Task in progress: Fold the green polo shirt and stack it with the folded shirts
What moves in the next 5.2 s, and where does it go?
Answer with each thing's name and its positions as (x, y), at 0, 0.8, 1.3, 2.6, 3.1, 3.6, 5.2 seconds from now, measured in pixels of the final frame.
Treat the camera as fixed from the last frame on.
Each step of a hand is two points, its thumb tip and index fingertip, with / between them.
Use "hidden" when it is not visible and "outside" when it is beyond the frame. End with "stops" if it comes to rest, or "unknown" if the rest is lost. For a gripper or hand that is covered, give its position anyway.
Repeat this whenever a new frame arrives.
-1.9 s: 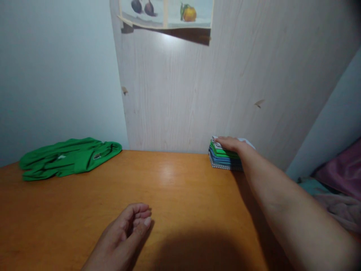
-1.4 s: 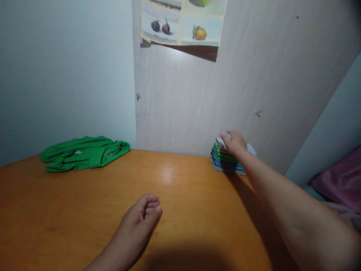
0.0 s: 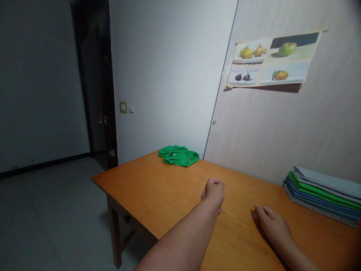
green polo shirt: (179, 156) (179, 156) hidden (218, 226) (216, 227) (215, 219) (214, 194)
left hand: (225, 182)/(222, 181) (191, 170)/(187, 170) unknown
right hand: (255, 207)/(260, 220) (255, 207)/(258, 221) (254, 206)/(257, 220) (248, 209)/(249, 214) (255, 228)/(250, 222) (266, 215)/(265, 216) (264, 207)/(260, 211)

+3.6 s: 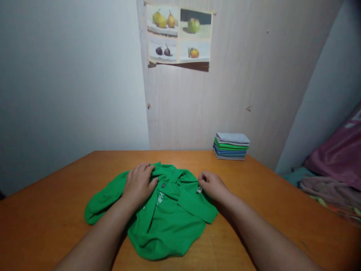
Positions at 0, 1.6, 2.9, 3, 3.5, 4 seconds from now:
green polo shirt: (161, 211) (154, 187) (177, 177) (178, 180) (178, 180) (183, 180)
left hand: (156, 177)/(156, 168) (128, 161)/(127, 160) (132, 163)/(129, 162) (138, 166)/(137, 165) (148, 179)/(150, 177) (145, 175)/(143, 173)

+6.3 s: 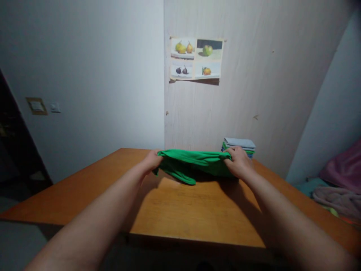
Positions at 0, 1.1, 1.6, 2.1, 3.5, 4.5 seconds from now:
green polo shirt: (195, 163) (186, 154) (182, 165) (183, 186) (196, 206) (195, 205)
left hand: (167, 158)/(165, 158) (149, 130)/(149, 126) (140, 169)/(146, 166) (137, 214)/(138, 215) (171, 155)/(170, 159) unknown
right hand: (226, 158)/(224, 155) (219, 131)/(218, 127) (226, 172)/(220, 164) (230, 195)/(231, 198) (219, 162)/(220, 160) (221, 161)/(222, 158)

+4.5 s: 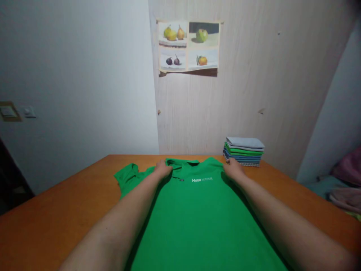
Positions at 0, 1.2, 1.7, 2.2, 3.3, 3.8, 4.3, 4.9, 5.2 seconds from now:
green polo shirt: (196, 222) (191, 217) (191, 216) (188, 217) stops
right hand: (225, 165)/(225, 162) (209, 177)/(211, 173) (208, 177)/(211, 173) (209, 177)/(211, 173) (208, 176)/(210, 173) (208, 176)/(211, 173) (208, 176)/(210, 173) (207, 176)/(210, 172) (209, 175)/(211, 170)

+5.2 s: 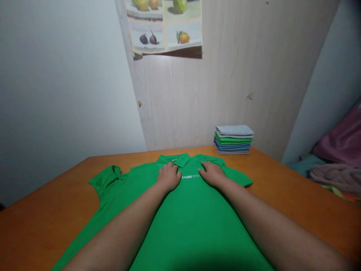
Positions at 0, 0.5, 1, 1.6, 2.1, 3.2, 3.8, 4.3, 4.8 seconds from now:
right hand: (199, 169)/(201, 163) (233, 164)/(239, 170) unknown

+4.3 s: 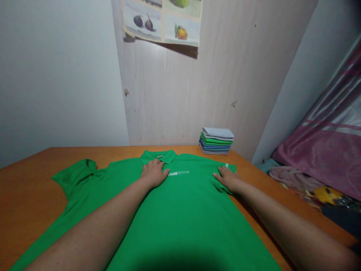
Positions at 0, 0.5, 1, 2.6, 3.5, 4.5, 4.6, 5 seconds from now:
green polo shirt: (165, 214) (166, 215) (163, 214) (148, 216) (144, 220) (143, 218) stops
left hand: (169, 169)/(163, 167) (169, 171)/(164, 168) (150, 160)/(150, 156) (124, 169)/(122, 167) (88, 178)/(83, 177) unknown
right hand: (214, 173)/(217, 169) (216, 168)/(217, 167) (170, 163)/(167, 161) unknown

